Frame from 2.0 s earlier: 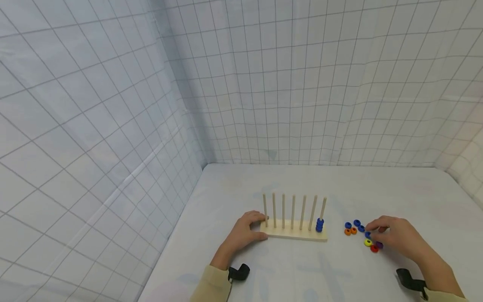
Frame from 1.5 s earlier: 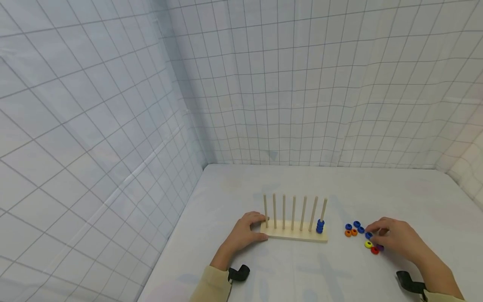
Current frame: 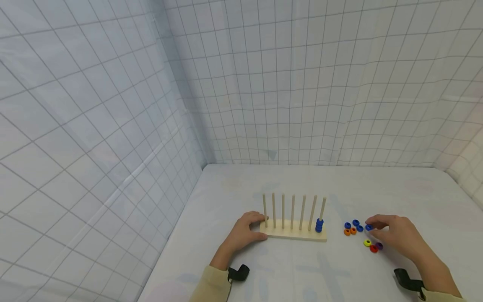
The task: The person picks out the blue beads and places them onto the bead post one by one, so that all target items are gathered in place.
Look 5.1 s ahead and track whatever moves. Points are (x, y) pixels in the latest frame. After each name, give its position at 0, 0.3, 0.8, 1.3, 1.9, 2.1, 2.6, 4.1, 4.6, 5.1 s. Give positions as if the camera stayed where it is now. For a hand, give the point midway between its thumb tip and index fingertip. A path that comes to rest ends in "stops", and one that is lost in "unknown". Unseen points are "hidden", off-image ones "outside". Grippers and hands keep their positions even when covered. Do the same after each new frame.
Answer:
blue bead: (369, 227) (367, 226) (365, 223) (359, 218) (357, 217) (355, 217) (348, 216) (338, 204) (335, 199) (332, 195)
right hand: (359, 229) (357, 228) (354, 225) (349, 219) (346, 217) (345, 217) (339, 217) (328, 204) (325, 199) (323, 195)

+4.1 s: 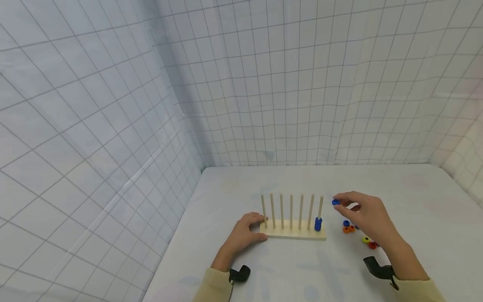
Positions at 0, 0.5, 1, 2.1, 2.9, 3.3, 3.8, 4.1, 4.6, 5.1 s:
blue bead: (336, 202) (333, 197) (330, 194) (325, 193) (323, 195) (323, 197) (322, 199) (322, 201) stops
right hand: (326, 203) (323, 198) (321, 194) (316, 193) (315, 196) (314, 198) (314, 200) (314, 201) stops

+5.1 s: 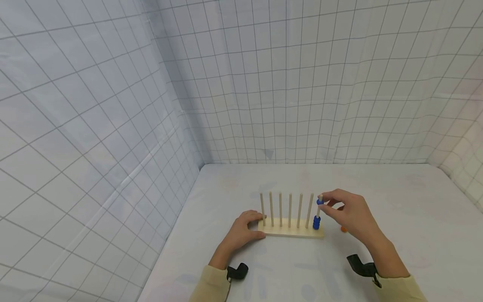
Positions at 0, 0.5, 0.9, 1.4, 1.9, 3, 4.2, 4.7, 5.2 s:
blue bead: (320, 202) (320, 204) (320, 205) (319, 208) (319, 209) (318, 213) stops
right hand: (312, 203) (312, 205) (312, 206) (311, 210) (311, 211) (310, 214) (310, 215) (312, 214) (318, 210)

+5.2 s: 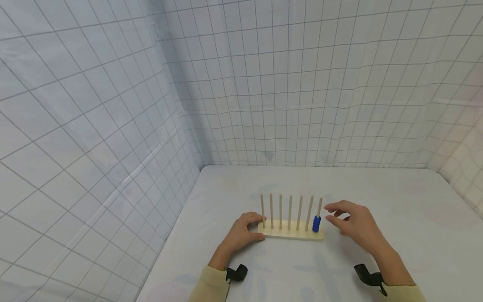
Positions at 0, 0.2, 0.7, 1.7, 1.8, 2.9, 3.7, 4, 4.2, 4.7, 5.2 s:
blue bead: hidden hidden (344, 225) (344, 225) (344, 225) (344, 224) (344, 223) (344, 220) (343, 218) stops
right hand: (318, 213) (323, 212) (331, 213) (334, 221) (333, 221) (334, 225) (333, 224) (333, 221) (332, 221) (331, 219) (331, 217)

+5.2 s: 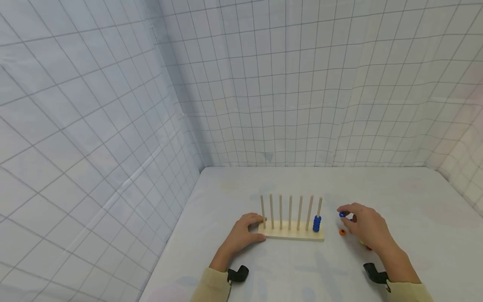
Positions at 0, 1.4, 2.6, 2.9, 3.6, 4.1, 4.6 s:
blue bead: (343, 215) (338, 210) (333, 201) (334, 199) (333, 196) (331, 195) (327, 194)
right hand: (331, 217) (328, 211) (322, 202) (322, 200) (321, 197) (319, 196) (316, 195)

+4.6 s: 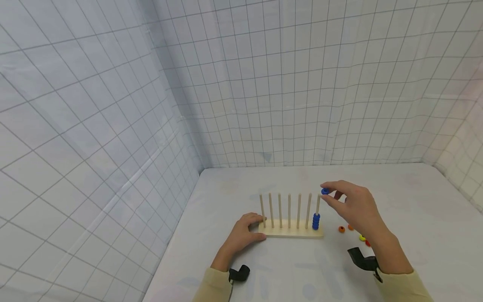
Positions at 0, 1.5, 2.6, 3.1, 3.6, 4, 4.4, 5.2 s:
blue bead: (325, 191) (319, 195) (318, 198) (318, 199) (318, 201) (318, 202) (317, 204) (317, 208)
right hand: (314, 193) (308, 197) (308, 199) (308, 200) (309, 201) (309, 203) (309, 205) (307, 207)

